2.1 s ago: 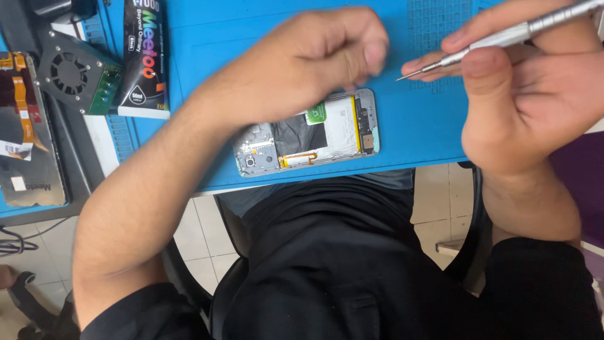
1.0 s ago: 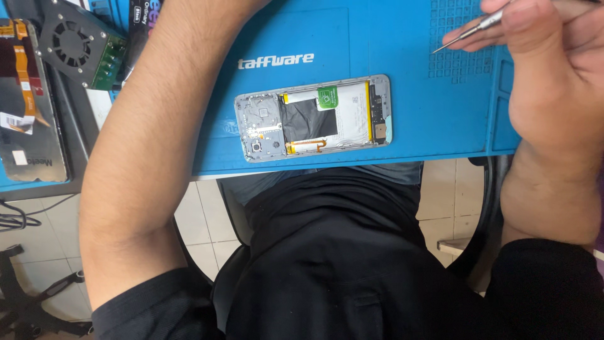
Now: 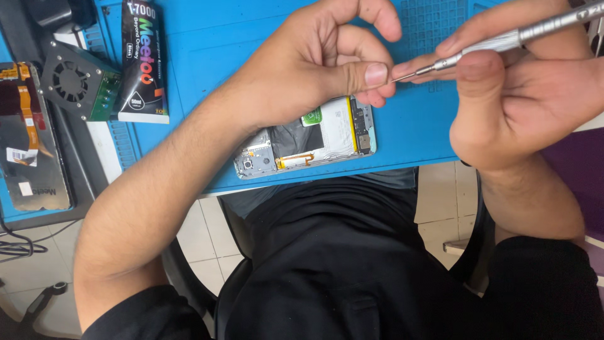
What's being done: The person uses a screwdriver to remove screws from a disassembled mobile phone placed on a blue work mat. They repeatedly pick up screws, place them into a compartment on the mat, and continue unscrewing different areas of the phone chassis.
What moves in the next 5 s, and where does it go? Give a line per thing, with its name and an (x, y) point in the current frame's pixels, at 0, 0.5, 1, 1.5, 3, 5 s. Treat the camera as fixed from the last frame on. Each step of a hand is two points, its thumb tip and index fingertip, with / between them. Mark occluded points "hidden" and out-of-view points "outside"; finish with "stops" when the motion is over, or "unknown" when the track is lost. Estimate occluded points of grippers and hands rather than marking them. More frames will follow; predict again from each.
silver precision screwdriver with red cap: (510, 40) (502, 55) (443, 69) (428, 81) hidden (474, 63)
left hand: (383, 73)/(390, 35) (383, 60)/(380, 30) (370, 185)/(362, 126) (350, 176)/(371, 145) (354, 175)/(375, 149) unknown
right hand: (454, 56)/outside (449, 59)/outside (419, 93)/(516, 13) (399, 108)/(449, 38) (415, 154)/(414, 128) (452, 73)/(447, 53)

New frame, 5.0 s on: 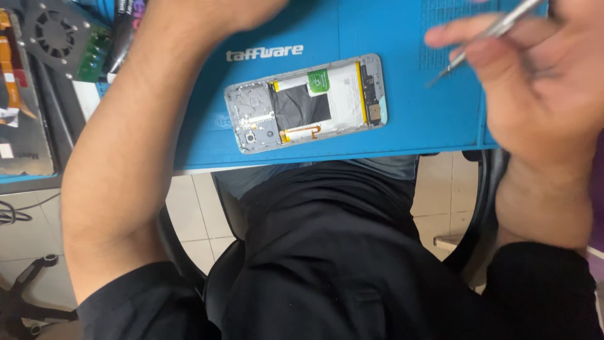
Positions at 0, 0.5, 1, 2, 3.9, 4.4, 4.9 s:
silver precision screwdriver with red cap: (500, 26) outside outside (575, 20) (432, 112) (437, 105) (422, 80)
right hand: (476, 36)/(472, 16) (531, 11)/outside outside (503, 15)/outside (422, 133)/(441, 91) (410, 128)/(414, 98) (412, 99)/(439, 44)

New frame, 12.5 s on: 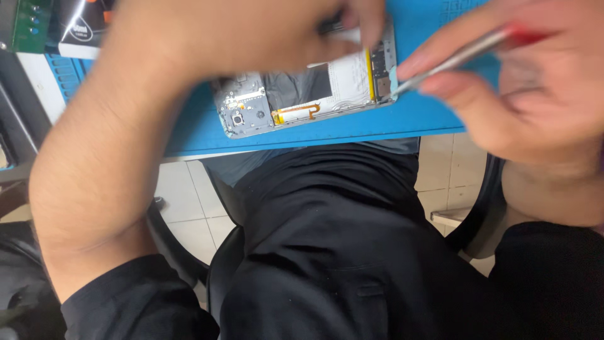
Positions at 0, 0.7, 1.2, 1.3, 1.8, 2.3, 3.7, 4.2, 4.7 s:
silver precision screwdriver with red cap: (461, 59) (560, 11) (535, 12) (528, 9) outside outside (508, 5) (485, 21) (489, 8)
opened phone chassis with battery: (306, 83) (305, 66) (304, 69) (302, 70) (300, 71) (304, 81) (299, 88) stops
right hand: (431, 74)/(439, 41) (563, 12)/(536, 9) (559, 3)/(510, 19) outside/(520, 16) outside/(525, 16) outside/(511, 9) (549, 3)/(507, 16) (492, 28)/(468, 32) (527, 27)/(492, 28)

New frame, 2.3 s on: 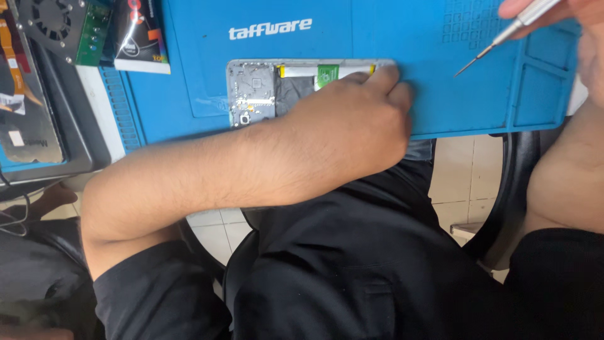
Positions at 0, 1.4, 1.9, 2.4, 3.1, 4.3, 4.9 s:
silver precision screwdriver with red cap: (530, 13) (508, 21) (483, 37) (491, 24) (504, 18) (491, 60) (395, 108)
right hand: outside/(520, 22) (546, 19)/(510, 30) (489, 44)/(468, 48) (528, 41)/(495, 42) (553, 38)/(535, 36) (432, 88)/(452, 51) (379, 140)/(395, 80)

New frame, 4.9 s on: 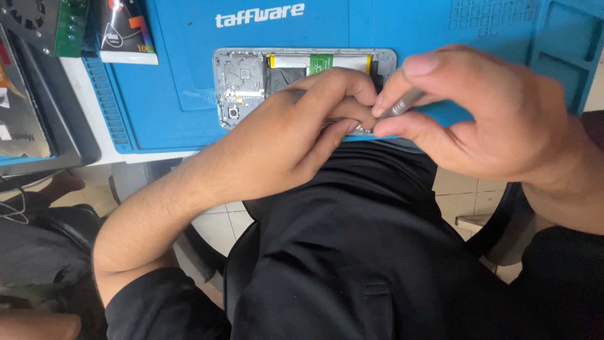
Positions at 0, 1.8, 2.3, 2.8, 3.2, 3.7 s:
silver precision screwdriver with red cap: (408, 99) (495, 92) (416, 30) outside outside outside
opened phone chassis with battery: (304, 87) (306, 100) (305, 93) (307, 98) stops
right hand: (387, 134)/(410, 68) (421, 154)/(416, 109) (382, 148)/(389, 41) (531, 43)/(533, 11) (547, 37)/outside (539, 30)/outside

